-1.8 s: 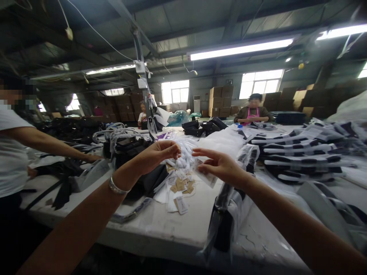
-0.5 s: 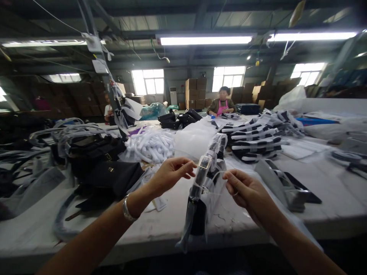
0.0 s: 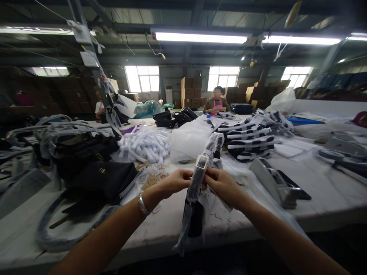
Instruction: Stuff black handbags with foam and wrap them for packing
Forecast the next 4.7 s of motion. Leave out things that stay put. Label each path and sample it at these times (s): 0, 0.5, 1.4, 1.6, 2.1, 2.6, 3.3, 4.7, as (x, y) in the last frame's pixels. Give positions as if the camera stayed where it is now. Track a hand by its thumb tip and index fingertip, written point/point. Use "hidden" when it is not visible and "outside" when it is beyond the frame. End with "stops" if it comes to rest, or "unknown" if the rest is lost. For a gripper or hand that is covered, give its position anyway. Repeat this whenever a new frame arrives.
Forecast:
foam-wrapped black handbag: (202, 191) (202, 191) (202, 191) (202, 191) (202, 191) (202, 191) (206, 194) (205, 123)
brown hang tag with string: (225, 204) (217, 207) (204, 180) (200, 184) (199, 188) (189, 192) (173, 232) (185, 116)
left hand: (204, 185)/(203, 187) (177, 186)/(180, 190) (198, 191)/(198, 177) (199, 187)/(198, 177) (198, 196)/(210, 186) (183, 194)/(184, 175) (177, 239)/(168, 224) (191, 129)/(192, 128)
right hand: (199, 174)/(197, 181) (213, 190)/(206, 187) (205, 184)/(199, 177) (199, 190)/(199, 175) (196, 195)/(191, 170) (208, 187)/(204, 176) (203, 198)/(196, 186) (222, 122)/(215, 114)

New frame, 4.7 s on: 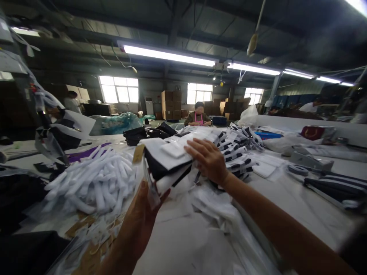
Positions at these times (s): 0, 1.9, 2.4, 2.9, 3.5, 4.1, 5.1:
right hand: (194, 157)/(183, 148) (180, 203)/(171, 200) outside outside outside outside (166, 175)/(172, 163)

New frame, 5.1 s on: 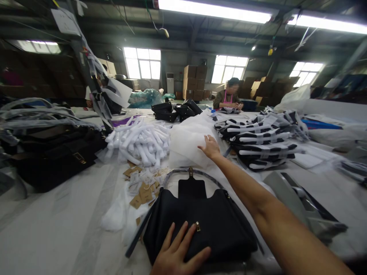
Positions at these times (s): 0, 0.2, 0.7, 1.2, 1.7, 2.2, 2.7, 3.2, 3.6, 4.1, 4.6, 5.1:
thin white wrapping sheet: (192, 147) (189, 145) (186, 147) (197, 214) (197, 216) (197, 215) (195, 217) (196, 216) (196, 215) (196, 215) (196, 217) (197, 222)
right hand: (199, 146)/(204, 137) (193, 141)/(197, 132) (196, 148)/(188, 143) (211, 244)/(191, 230) (211, 255)/(188, 237) (212, 255)/(193, 235) (208, 234)/(198, 226) (209, 234)/(198, 226) (209, 235)/(197, 231) (208, 235)/(197, 228) (208, 237)/(195, 218) (209, 240)/(197, 218)

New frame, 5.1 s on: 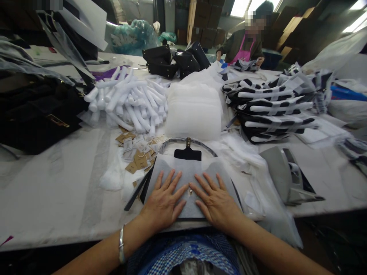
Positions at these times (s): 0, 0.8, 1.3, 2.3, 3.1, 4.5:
black handbag with gold clasp: (190, 189) (189, 178) (189, 175) (190, 186) (189, 188) (186, 193)
thin white wrapping sheet: (190, 186) (189, 177) (190, 176) (191, 185) (193, 190) (184, 196)
left hand: (186, 203)/(189, 186) (177, 178)/(178, 169) (180, 174)/(178, 166) (191, 194)/(190, 177) (190, 205)/(192, 182) (189, 211)/(193, 204)
right hand: (199, 201)/(190, 184) (206, 180)/(201, 169) (205, 175)/(203, 169) (201, 192)/(198, 174) (188, 152)/(189, 146) (193, 191)/(187, 191)

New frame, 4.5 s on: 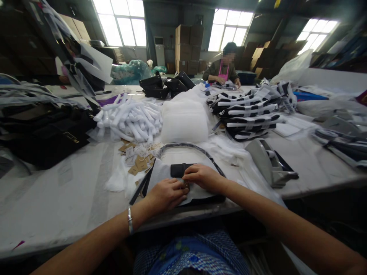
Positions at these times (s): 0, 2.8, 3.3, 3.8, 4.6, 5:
black handbag with gold clasp: (182, 183) (189, 181) (185, 181) stops
thin white wrapping sheet: (181, 187) (164, 181) (176, 182) (181, 181) stops
flat white foam strip: hidden outside (195, 184) (186, 184) stops
left hand: (185, 197)/(189, 192) (189, 206)/(197, 191) (189, 203)/(194, 193) (186, 206)/(192, 197) (191, 201)/(196, 185) (189, 202)/(198, 189)
right hand: (188, 180)/(183, 182) outside (225, 193)/(214, 184) (195, 195)/(182, 185) (197, 199)/(187, 193) (215, 205)/(213, 209)

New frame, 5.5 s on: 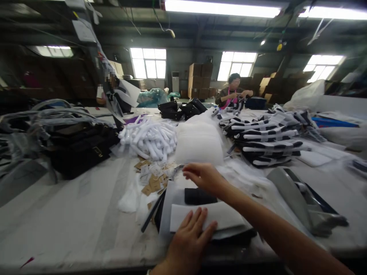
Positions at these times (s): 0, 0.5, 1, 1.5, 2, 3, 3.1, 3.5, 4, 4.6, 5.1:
black handbag with gold clasp: (201, 212) (192, 206) (199, 208) (200, 209) (200, 213) (199, 211) (199, 211) (202, 212) (200, 211) (196, 211) (195, 203)
thin white wrapping sheet: (192, 208) (192, 208) (192, 208) (192, 208) (191, 207) (192, 206) (192, 207) (193, 207) (191, 206) (184, 205) (181, 199)
flat white foam strip: (206, 218) (195, 215) (202, 213) (200, 214) (202, 212) (201, 215) (201, 214) (202, 214) (201, 213) (194, 212) (192, 201)
white foam tube: hidden (159, 150) (189, 150) (275, 166) outside (208, 240) (208, 241) (215, 242) stops
left hand: (206, 235)/(213, 218) (208, 226)/(212, 218) (203, 229)/(213, 218) (195, 225)/(213, 218) (197, 229)/(212, 214) (200, 232)/(214, 220) (204, 233)/(214, 219) (210, 232)/(222, 218) (210, 233)/(223, 219) (205, 229)/(219, 214) (192, 217)/(210, 201)
right hand: (187, 181)/(186, 184) (158, 152)/(160, 153) (201, 166)/(197, 165) (281, 183)/(263, 178) outside/(256, 268) (229, 233)/(221, 218) (231, 233)/(221, 219) (238, 242)/(227, 230) (238, 259)/(232, 251) (230, 258)/(233, 254) (288, 216)/(282, 208)

